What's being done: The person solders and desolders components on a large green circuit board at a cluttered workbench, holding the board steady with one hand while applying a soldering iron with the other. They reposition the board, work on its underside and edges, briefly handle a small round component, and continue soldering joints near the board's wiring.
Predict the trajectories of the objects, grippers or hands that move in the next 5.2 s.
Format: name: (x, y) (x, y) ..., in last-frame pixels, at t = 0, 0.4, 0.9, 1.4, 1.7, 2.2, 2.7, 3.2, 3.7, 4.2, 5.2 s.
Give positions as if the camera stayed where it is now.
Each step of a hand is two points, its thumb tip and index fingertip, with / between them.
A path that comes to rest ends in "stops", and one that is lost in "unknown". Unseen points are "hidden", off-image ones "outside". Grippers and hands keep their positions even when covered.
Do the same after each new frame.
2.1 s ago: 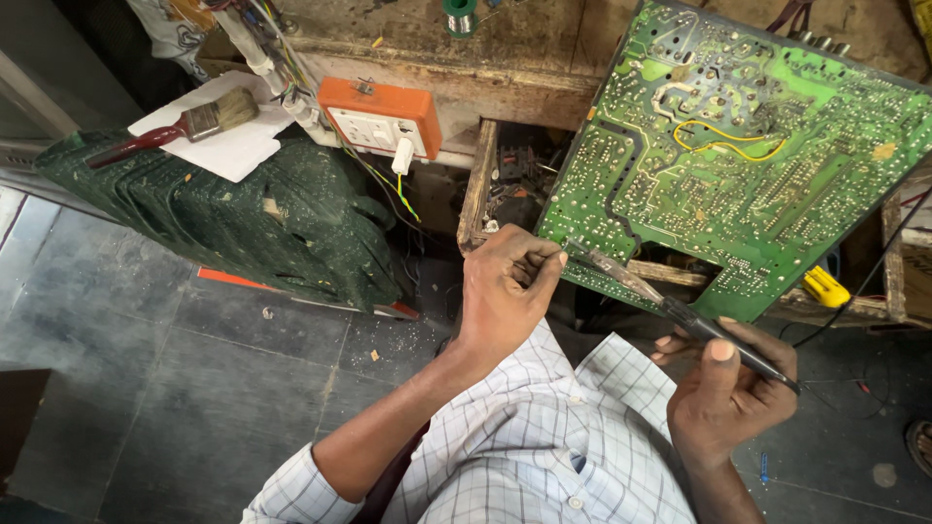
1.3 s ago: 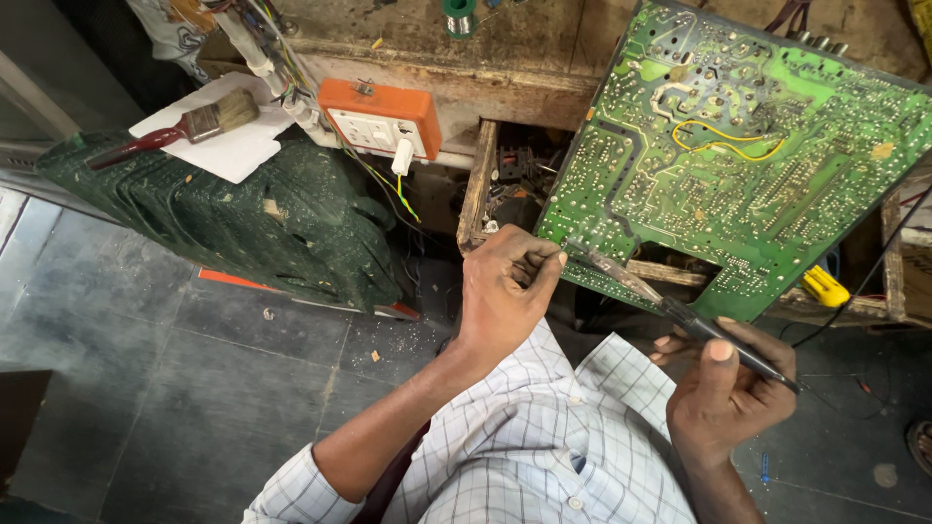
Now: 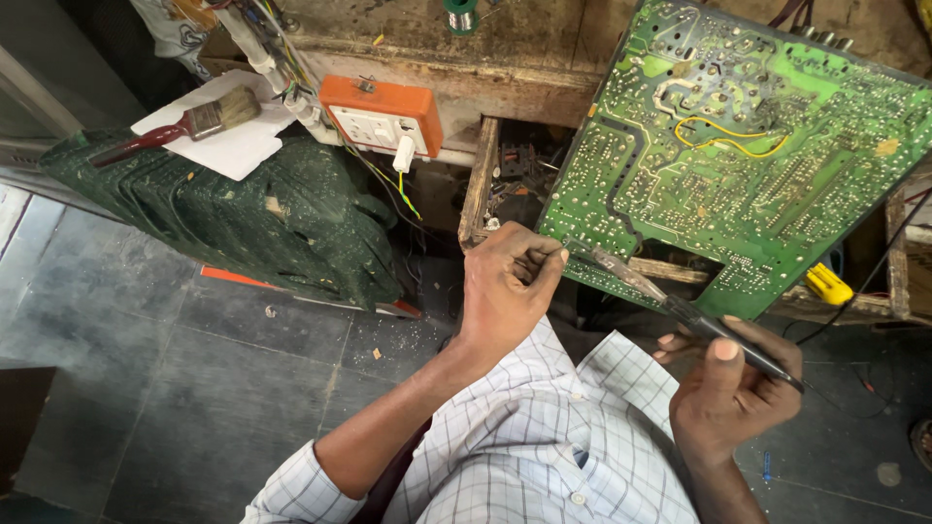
black-handled soldering iron: (684, 313) (681, 317) (679, 316) (680, 316) (681, 313) (679, 312) (676, 315) (668, 320) (657, 328) (664, 323) (708, 322)
right hand: (727, 340)/(727, 324) (716, 346)/(722, 331) (716, 348)/(724, 328) (714, 347)/(722, 327) (720, 342)/(725, 327) (717, 342)/(722, 324) (708, 341)/(712, 324) (696, 354)/(713, 327) (677, 362)/(694, 338) (689, 354)/(697, 335) (740, 362)/(752, 343)

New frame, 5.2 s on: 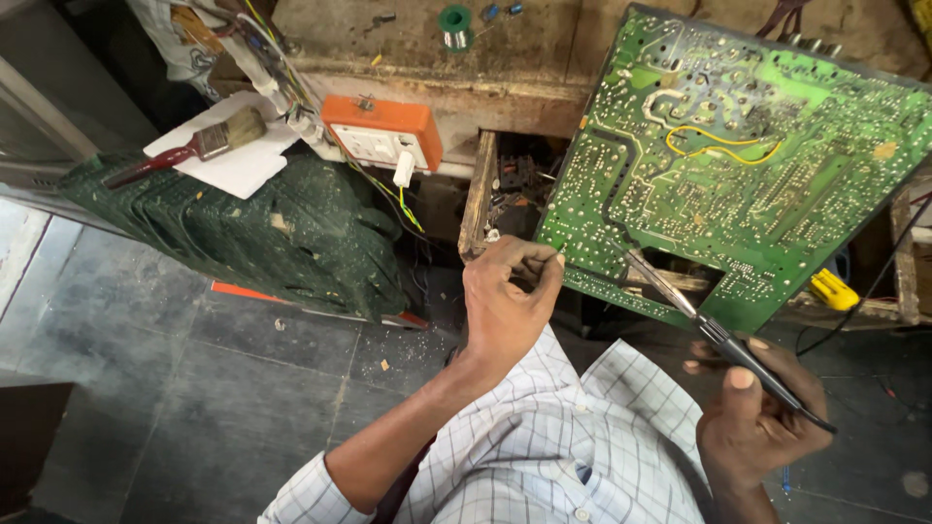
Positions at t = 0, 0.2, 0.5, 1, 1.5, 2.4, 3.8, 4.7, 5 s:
black-handled soldering iron: (709, 327) (720, 330) (727, 329) (746, 339) (751, 343) (762, 341) (874, 308) (910, 314) (908, 305)
pair of red and white wires: hidden hidden hidden hidden hidden hidden outside outside (582, 78)
left hand: (559, 257)/(551, 257) (558, 257)/(551, 257) (559, 258)/(552, 257) (557, 258)/(550, 256) (557, 259)/(551, 257) (528, 259)/(522, 245) outside (499, 74)/(494, 73) (558, 200)/(558, 163)
right hand: (742, 368)/(754, 349) (754, 370)/(765, 347) (769, 367)/(773, 351) (789, 379)/(801, 359) (793, 383)/(803, 371) (804, 390)/(820, 377) (922, 385)/(919, 369) outside (914, 367)/(832, 323)

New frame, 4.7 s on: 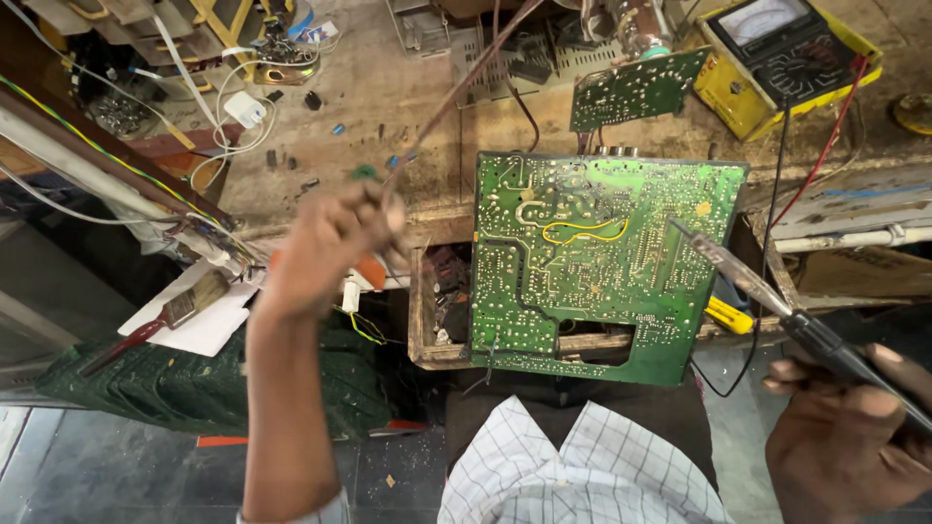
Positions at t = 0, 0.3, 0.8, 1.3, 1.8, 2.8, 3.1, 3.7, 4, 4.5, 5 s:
black-handled soldering iron: (801, 325) (798, 317) (645, 268) (673, 272) (675, 247) (698, 296) (685, 287) (676, 279) (675, 279) (670, 277) (664, 275)
pair of red and white wires: (430, 124) (464, 208) (477, 210) (517, 207) (522, 193) (479, 152) stops
left hand: (400, 218)/(397, 216) (472, 306)/(468, 272) (497, 305)/(489, 273) (526, 328)/(483, 267) (536, 333)/(536, 311) (532, 237)/(534, 220) (532, 236)/(534, 218) (525, 223)/(523, 213) (526, 223)/(525, 212) (533, 229)/(533, 214) (536, 231)/(538, 213)
right hand: (858, 427)/(867, 382) (822, 372)/(751, 345) (599, 329)/(629, 311) (595, 328)/(632, 324) (576, 324)/(644, 303) (739, 340)/(751, 305) (725, 322)/(730, 292) (718, 307)/(719, 285) (717, 306)/(719, 280) (713, 305)/(712, 285) (704, 304)/(703, 285)

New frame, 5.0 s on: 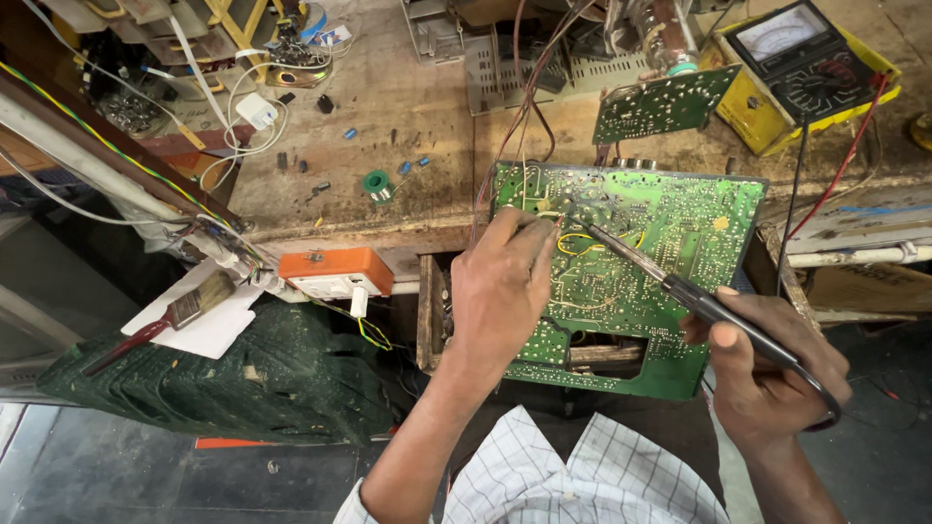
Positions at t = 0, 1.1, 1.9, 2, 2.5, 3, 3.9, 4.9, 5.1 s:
black-handled soldering iron: (681, 288) (694, 254) (684, 254) (689, 246) (677, 262) (679, 266) (744, 291) (756, 309) (760, 307)
pair of red and white wires: (495, 160) (492, 165) (494, 163) (494, 164) (496, 160) (495, 160) (494, 166) (504, 179) (508, 178)
left hand: (553, 242)/(556, 224) (550, 241)/(554, 228) (550, 237)/(556, 226) (550, 237)/(556, 227) (552, 235)/(554, 227) (550, 234)/(553, 228) (550, 237)/(552, 229) (496, 332)/(516, 319) (502, 329)/(505, 321)
right hand: (723, 319)/(721, 299) (760, 272)/(747, 263) (722, 273)/(740, 253) (731, 265)/(748, 243) (712, 279)/(726, 262) (714, 286)/(727, 266) (805, 324)/(810, 313) (818, 344)/(822, 332) (818, 341)/(821, 334)

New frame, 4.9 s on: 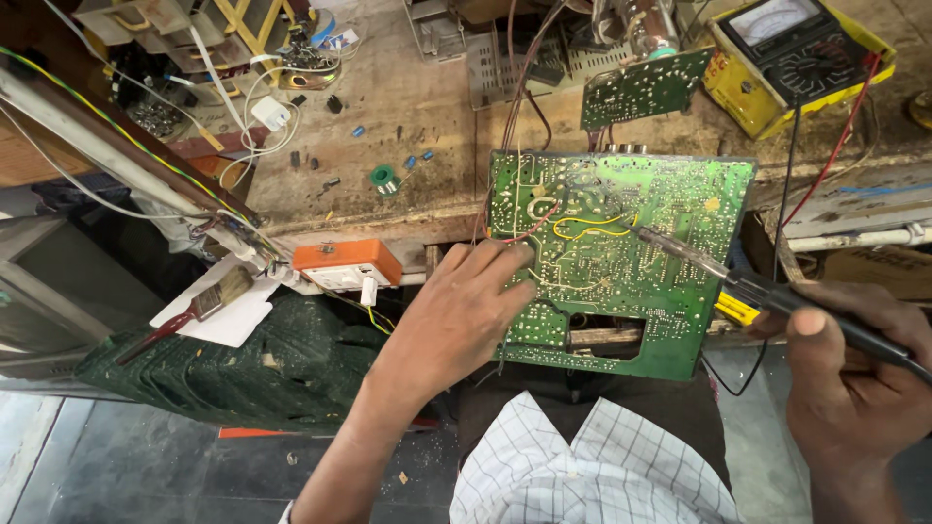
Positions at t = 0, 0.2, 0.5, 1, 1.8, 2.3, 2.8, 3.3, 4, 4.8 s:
black-handled soldering iron: (748, 287) (752, 285) (754, 275) (781, 263) (750, 256) (696, 239) (687, 223) (684, 216) (688, 207) (680, 175)
pair of red and white wires: (504, 167) (508, 166) (508, 162) (510, 161) (498, 141) (507, 122) (506, 120) (504, 123) (500, 126) (497, 130)
left hand: (498, 312)/(516, 299) (504, 310)/(507, 302) (505, 266)/(492, 274) (495, 280)/(492, 277) (530, 197)/(533, 192) (540, 187)/(538, 180) (541, 188)/(540, 180) stops
right hand: (807, 317)/(812, 307) (807, 314)/(811, 309) (818, 309)/(821, 305) (857, 302)/(848, 292) (815, 276)/(812, 268) (746, 256)/(743, 241) (735, 235)/(726, 221) (735, 226)/(726, 212) (745, 212)/(736, 206) (719, 174)/(725, 165)

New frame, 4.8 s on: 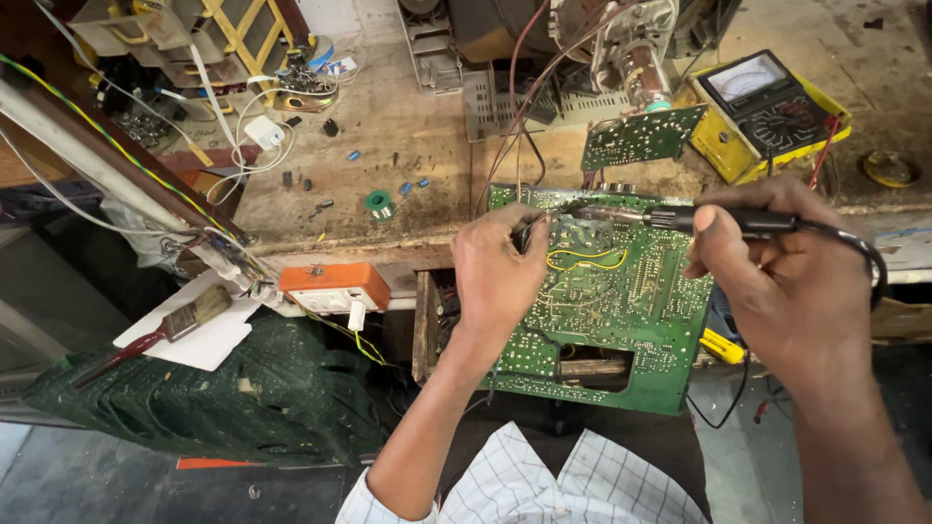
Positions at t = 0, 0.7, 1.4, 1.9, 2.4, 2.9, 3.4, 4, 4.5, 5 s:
black-handled soldering iron: (670, 217) (650, 215) (663, 219) (671, 242) (683, 255) (734, 280) (765, 289) stops
pair of red and white wires: (495, 164) (495, 165) (496, 165) (495, 165) (497, 167) (497, 167) (497, 167) (499, 166) (509, 159) (515, 161)
left hand: (542, 222)/(540, 215) (541, 219)/(539, 214) (541, 220)/(539, 216) (541, 221)/(539, 213) (539, 223)/(539, 215) (540, 223)/(540, 217) (539, 224)/(539, 217) (538, 226)/(538, 219) (554, 239)/(556, 212) (526, 226)/(525, 220)
right hand: (707, 219)/(711, 210) (666, 211)/(694, 213) (686, 219)/(703, 217) (710, 252)/(717, 251) (728, 268)/(732, 263) (797, 292)/(798, 297) (837, 311)/(832, 313) (841, 311)/(833, 312) stops

